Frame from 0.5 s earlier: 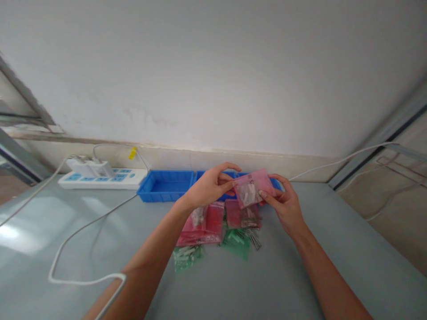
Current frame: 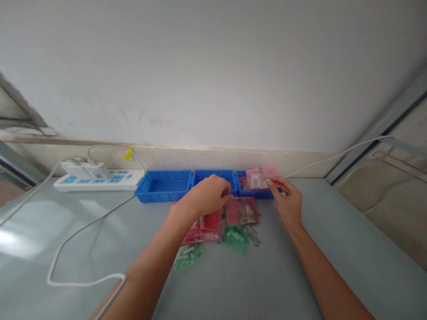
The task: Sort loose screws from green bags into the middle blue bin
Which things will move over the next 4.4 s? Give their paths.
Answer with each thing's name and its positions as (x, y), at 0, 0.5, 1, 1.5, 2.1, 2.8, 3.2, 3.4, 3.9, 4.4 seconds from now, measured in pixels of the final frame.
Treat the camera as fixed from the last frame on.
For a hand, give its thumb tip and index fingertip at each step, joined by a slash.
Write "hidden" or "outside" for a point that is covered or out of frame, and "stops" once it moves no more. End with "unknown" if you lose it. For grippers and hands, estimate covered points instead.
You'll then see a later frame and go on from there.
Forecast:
pink bag of parts: (262, 177) (253, 181) (253, 181) (258, 180) hidden hidden hidden hidden hidden hidden
pink bag of parts: (242, 212) (242, 212) (244, 213) (248, 196) (245, 191) (255, 175) (251, 180) stops
pink bag of parts: (194, 220) (194, 220) (194, 220) (194, 220) (194, 220) (194, 220) (194, 220) (194, 220) (194, 220) (182, 223)
left hand: (228, 195)/(230, 197) (228, 200)/(228, 201) (230, 198)/(233, 202) (247, 190)/(247, 195) (233, 173)/(235, 175) (236, 186)/(236, 183) (238, 191)/(237, 188) (238, 191)/(237, 188) (215, 193)/(216, 197) (204, 205)/(212, 206)
right hand: (269, 181)/(269, 180) (259, 187)/(257, 185) (262, 188)/(257, 189) (261, 190)/(254, 185) (255, 202)/(256, 176) (267, 183)/(266, 179) (261, 187)/(258, 181) (252, 193)/(250, 181) (247, 196)/(245, 185) (246, 197)/(245, 187)

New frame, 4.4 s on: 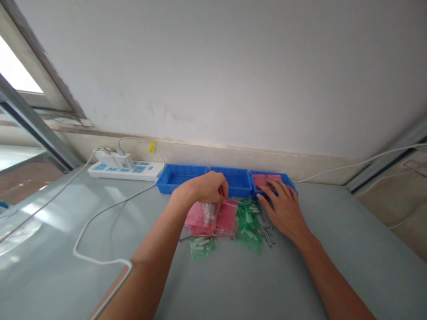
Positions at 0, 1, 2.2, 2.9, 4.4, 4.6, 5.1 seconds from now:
pink bag of parts: (204, 214) (256, 189) (270, 181) hidden hidden hidden hidden
pink bag of parts: hidden (208, 223) (236, 208) (261, 188) (269, 183) (267, 184) (263, 184)
pink bag of parts: hidden hidden (214, 218) (214, 218) (214, 218) (219, 219) (239, 209)
left hand: (220, 200)/(226, 202) (248, 178)/(246, 181) (247, 200)/(245, 196) (253, 186)/(253, 178) (220, 200)/(230, 204) (228, 200)/(239, 203) (246, 191)/(259, 193)
right hand: (261, 196)/(259, 187) (259, 195)/(264, 187) (273, 193)/(263, 190) (264, 196)/(269, 187) (271, 192)/(270, 187) (270, 194)/(270, 190) (269, 198)/(269, 186)

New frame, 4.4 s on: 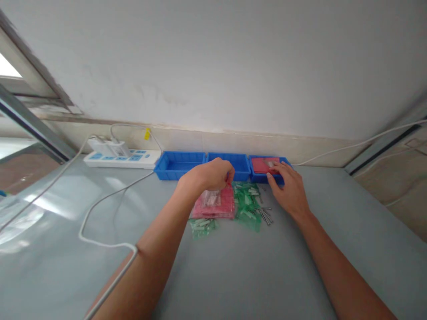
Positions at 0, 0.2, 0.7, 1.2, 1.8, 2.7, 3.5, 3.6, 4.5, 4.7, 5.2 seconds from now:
pink bag of parts: (213, 199) (215, 199) (236, 188) (258, 175) (283, 156) (267, 162) (270, 159) (270, 159) hidden hidden hidden
pink bag of parts: hidden hidden (215, 204) (215, 204) (215, 204) (234, 185) (253, 175) (251, 175) (256, 170) (273, 159) (268, 163)
left hand: (218, 184)/(228, 188) (226, 183)/(237, 186) (243, 174)/(257, 176) (256, 171)/(260, 160) (228, 183)/(229, 184) (245, 177)/(246, 177) (248, 170)/(254, 167) (249, 171)/(253, 170) (255, 158)/(254, 161) (246, 160)/(245, 162) (241, 183)/(241, 182)
right hand: (269, 175)/(268, 171) (268, 177)/(268, 173) (267, 180)/(266, 169) (259, 181)/(264, 166) (282, 166)/(290, 158) (269, 178)/(266, 165) (269, 173)/(266, 171) (268, 173)/(267, 172) (262, 178)/(271, 158) (278, 166)/(281, 163) (270, 170)/(273, 166)

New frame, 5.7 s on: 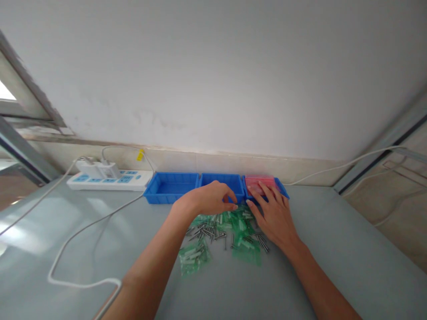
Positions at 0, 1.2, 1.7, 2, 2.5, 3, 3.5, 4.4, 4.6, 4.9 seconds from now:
green bag of wall plugs: (247, 249) (247, 249) (247, 249) (247, 249) (239, 250) (231, 238) (233, 235) (220, 211) (219, 214) (201, 194)
left hand: (235, 208)/(236, 206) (228, 248)/(234, 221) (224, 239)/(227, 223) (221, 264)/(229, 227) (220, 240)/(224, 221) (218, 236)/(223, 221) (219, 244)/(223, 221) (217, 222)/(207, 235) (217, 222)/(205, 236) (201, 203)/(199, 214)
right hand: (251, 202)/(250, 188) (267, 219)/(263, 217) (255, 230)/(256, 222) (261, 249)/(262, 236) (259, 268)/(243, 245) (250, 246)/(231, 240) (240, 226)/(236, 226) (229, 221)/(233, 206) (228, 220)/(233, 205) (233, 213)/(235, 205)

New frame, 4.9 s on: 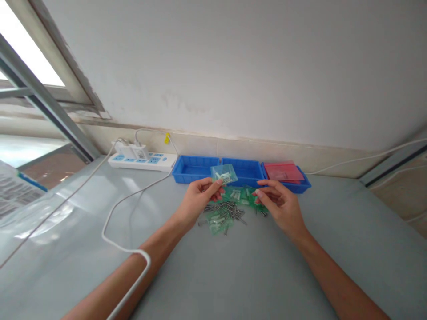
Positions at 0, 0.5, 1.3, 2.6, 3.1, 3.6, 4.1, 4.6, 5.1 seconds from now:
green bag of wall plugs: (223, 174) (199, 172) stops
green bag of wall plugs: hidden (256, 199) (258, 202) (237, 188) (236, 193) (198, 167) (182, 167) stops
green bag of wall plugs: hidden hidden hidden (252, 212) (252, 212) (252, 212) (251, 207) (257, 187) (237, 192)
left hand: (226, 181)/(222, 192) (215, 172)/(218, 177) (239, 206)/(242, 205) (237, 197)/(230, 204) (236, 197)/(231, 198) (202, 169)/(201, 171) (216, 173)/(220, 183) (227, 184)/(229, 186) (239, 203)/(235, 204)
right hand: (256, 192)/(257, 186) (261, 201)/(257, 190) (273, 207)/(259, 194) (243, 193)/(248, 182) (243, 195)/(246, 183) (253, 197)/(251, 193) (263, 215)/(248, 198) (257, 193)/(255, 185) (244, 195)/(248, 186)

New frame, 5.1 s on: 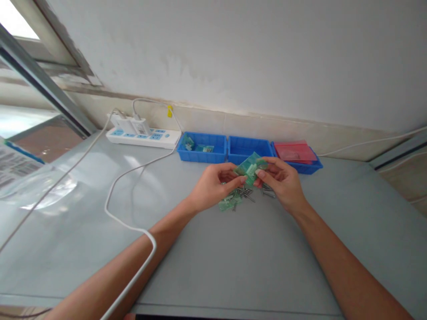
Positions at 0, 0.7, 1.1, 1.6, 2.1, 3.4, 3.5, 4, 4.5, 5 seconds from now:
green bag of wall plugs: (251, 168) (202, 138) (202, 139) (202, 139) (202, 139) hidden hidden hidden hidden hidden
green bag of wall plugs: (253, 178) (253, 178) (248, 177) (258, 167) (249, 176) (202, 137) stops
green bag of wall plugs: hidden hidden hidden hidden hidden (243, 177) (243, 177) (238, 178) (251, 171) (246, 173)
left hand: (251, 180)/(245, 182) (211, 145)/(213, 143) (228, 154)/(229, 157) (238, 163)/(237, 162) (253, 182)/(246, 184) (205, 145)/(209, 145) (205, 145)/(211, 144) (228, 157)/(229, 163) (237, 164)/(238, 162) (247, 175)/(242, 181)
right hand: (256, 172)/(258, 164) (261, 188)/(247, 173) (260, 183)/(247, 173) (262, 173)/(256, 165) (256, 171)/(264, 169) (248, 185)/(242, 173) (248, 186)/(241, 173) (246, 184)/(237, 178) (260, 167)/(260, 162) (255, 171)/(255, 170)

